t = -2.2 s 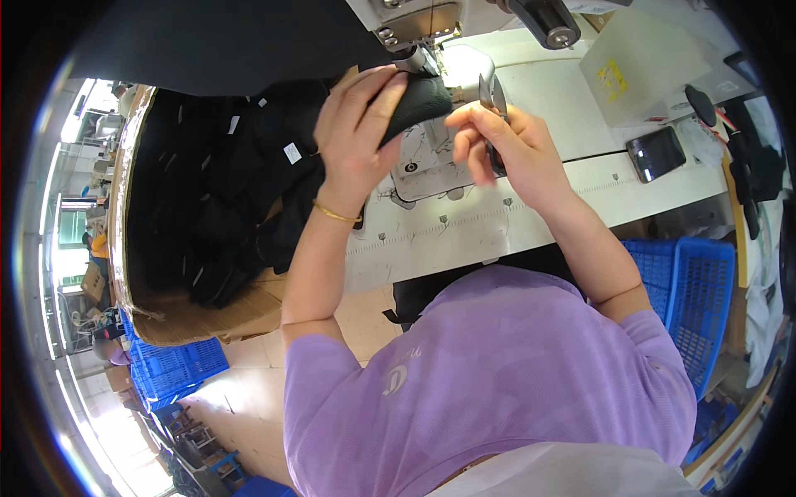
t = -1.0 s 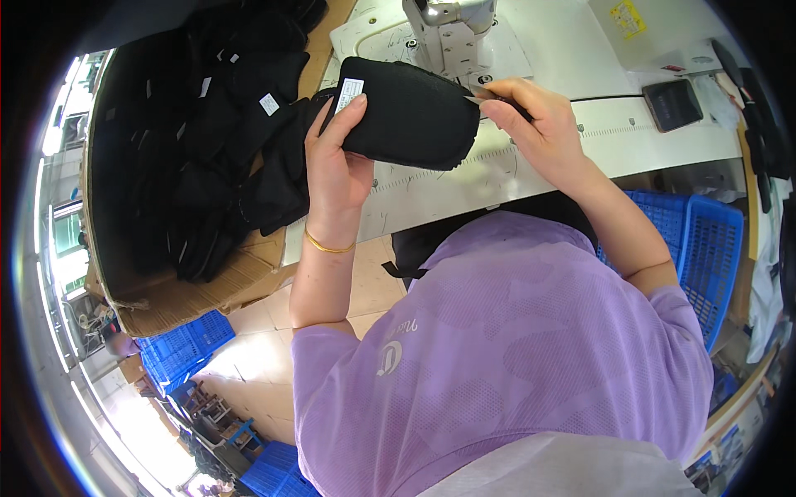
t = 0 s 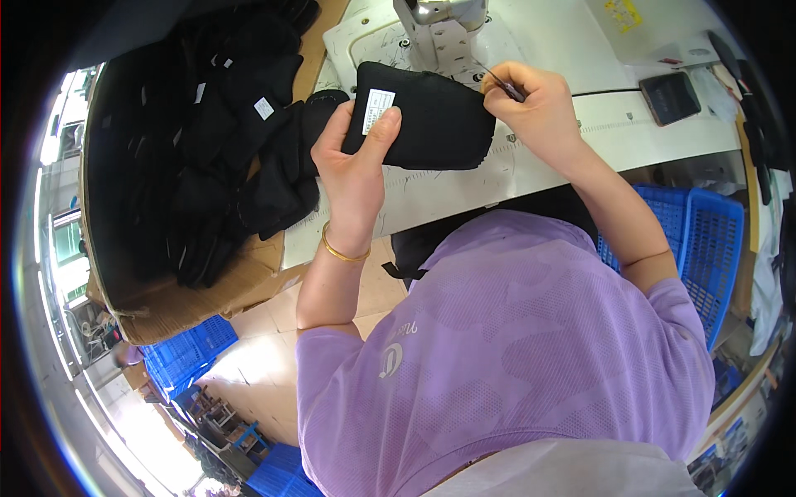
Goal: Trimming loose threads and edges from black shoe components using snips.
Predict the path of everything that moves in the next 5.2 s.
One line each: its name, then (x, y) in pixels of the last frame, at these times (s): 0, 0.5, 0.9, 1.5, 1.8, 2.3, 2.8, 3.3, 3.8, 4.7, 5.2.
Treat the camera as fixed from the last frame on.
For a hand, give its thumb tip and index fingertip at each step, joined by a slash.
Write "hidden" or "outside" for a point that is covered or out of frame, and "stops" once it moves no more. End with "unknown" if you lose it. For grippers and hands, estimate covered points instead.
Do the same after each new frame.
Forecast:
metal thread snips: (505, 86) (500, 123) (527, 101) (490, 122) (496, 123) (507, 125) (522, 93) (536, 62) (508, 68) (499, 56) (477, 25)
black shoe tongue with white label: (422, 119) (433, 147) (419, 139) (432, 146) (420, 133) (425, 139) (517, 132) hidden hidden hidden hidden
black shoe tongue with white label: (318, 124) (318, 124) (318, 124) (318, 124) (318, 124) (318, 124) (318, 124) (371, 106) (398, 57) (388, 26) (384, 24)
left hand: (391, 111)/(385, 104) (408, 130)/(402, 121) (386, 120)/(384, 116) (401, 125)/(402, 112) (385, 115)/(387, 103) (387, 117)/(391, 104) (411, 134)/(391, 105) (367, 133)/(366, 99) (377, 10)/(384, 1) (373, 63)/(384, 41) (378, 47)/(398, 19)
right hand: (486, 95)/(482, 86) (481, 135)/(499, 147) (507, 88)/(496, 107) (486, 130)/(482, 119) (515, 98)/(503, 108) (502, 133)/(495, 115) (538, 95)/(538, 98) (504, 55)/(512, 82) (457, 62)/(467, 89) (454, 46)/(474, 95) (437, 27)/(461, 83)

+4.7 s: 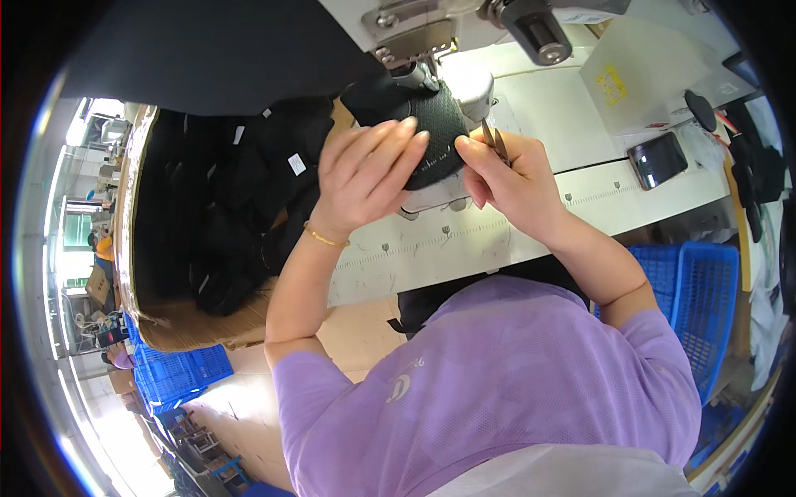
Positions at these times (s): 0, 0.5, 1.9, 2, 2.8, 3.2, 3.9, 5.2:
metal thread snips: (496, 145) (481, 118) (482, 106) (488, 102) (497, 102) (532, 115) (529, 140) (474, 177)
black shoe tongue with white label: (413, 124) (409, 120) (394, 116) (390, 121) (384, 95) (400, 94) (404, 201) (433, 206)
left hand: (397, 144)/(408, 127) (402, 129)/(420, 108) (425, 147)/(407, 119) (419, 162)/(419, 132) (432, 132)/(442, 103) (419, 126)/(424, 96) (381, 174)/(389, 146) (407, 180)/(425, 162)
right hand: (461, 137)/(476, 177) (449, 120)/(466, 167) (441, 108)/(447, 148) (447, 106)/(452, 146) (458, 104)/(463, 147) (494, 94)/(486, 94) (534, 113)/(518, 109) (479, 173)/(464, 182)

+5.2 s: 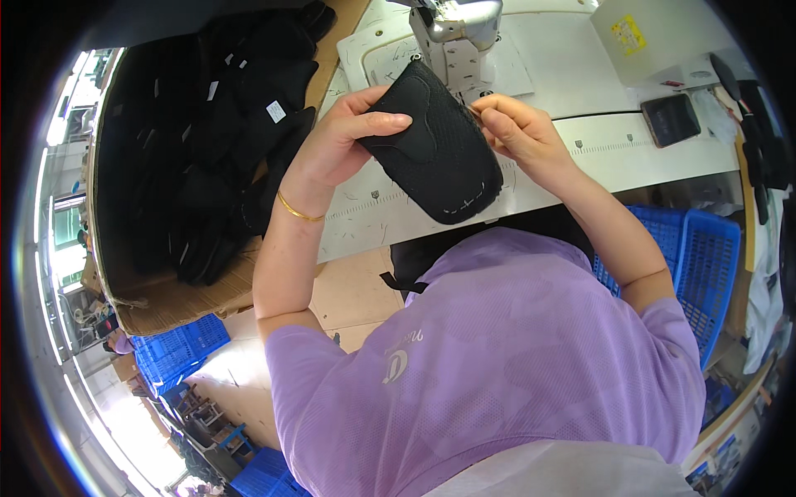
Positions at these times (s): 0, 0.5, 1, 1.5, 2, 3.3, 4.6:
metal thread snips: (478, 116) (510, 90) (539, 69) (467, 105) (502, 56) (486, 40) (501, 25)
black shoe tongue with white label: (432, 144) (504, 139) hidden hidden hidden hidden hidden
black shoe tongue with white label: hidden hidden (311, 125) (390, 94) (410, 67) (389, 43) (377, 21)
left hand: (399, 117)/(420, 98) (404, 136)/(397, 122) (320, 148)/(311, 129) (405, 123)/(396, 97) (379, 11)/outside (383, 56)/(415, 22) (435, 59)/(438, 38)
right hand: (484, 111)/(465, 122) (510, 117)/(507, 117) (520, 70)/(518, 79) (444, 105)/(442, 114) (458, 61)/(461, 77) (448, 37)/(442, 77) (462, 25)/(464, 69)

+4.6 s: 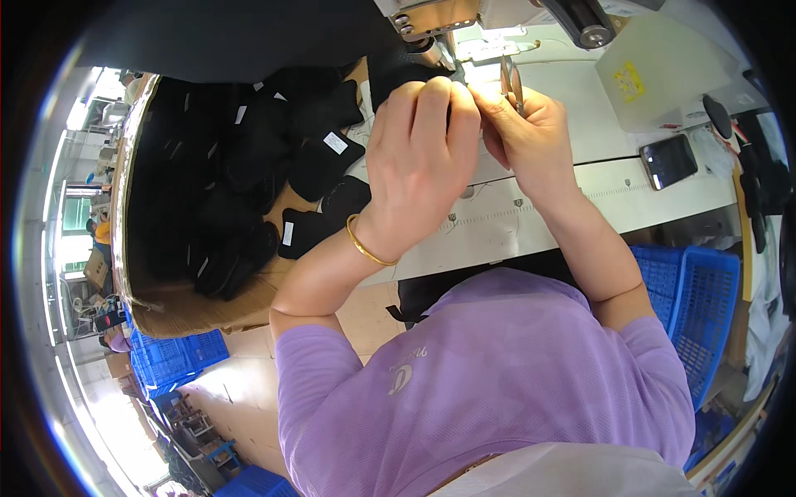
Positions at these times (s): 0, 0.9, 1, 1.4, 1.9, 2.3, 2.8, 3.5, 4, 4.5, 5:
metal thread snips: (511, 86) (492, 157) (495, 151) (476, 151) (492, 181) (515, 177) (503, 173) (549, 125) (505, 146) (514, 141) (499, 132)
black shoe tongue with white label: (404, 77) (391, 107) (415, 171) (443, 201) (463, 248) (457, 255) (420, 183) (535, 173) hidden hidden hidden
black shoe tongue with white label: (347, 199) (347, 199) (347, 199) (347, 199) (347, 199) (347, 199) (347, 199) (347, 199) (454, 226) (437, 131) (434, 108)
left hand: (452, 115)/(456, 98) (405, 112)/(410, 87) (401, 141)/(407, 120) (432, 161)/(449, 147) (442, 162)/(449, 159) (443, 302)/(481, 246) (399, 166)/(422, 156) (418, 212)/(409, 189) (428, 238)/(464, 229) (422, 75)/(429, 74) (411, 55)/(408, 49)
right hand: (477, 85)/(477, 126) (485, 145)/(476, 145) (479, 154)/(482, 144) (474, 176)/(482, 156) (480, 181)/(478, 179) (501, 175)/(493, 182) (491, 175)/(488, 165) (528, 141)/(531, 146) (481, 145)/(487, 147) (476, 134)/(483, 153) (463, 126)/(476, 161)

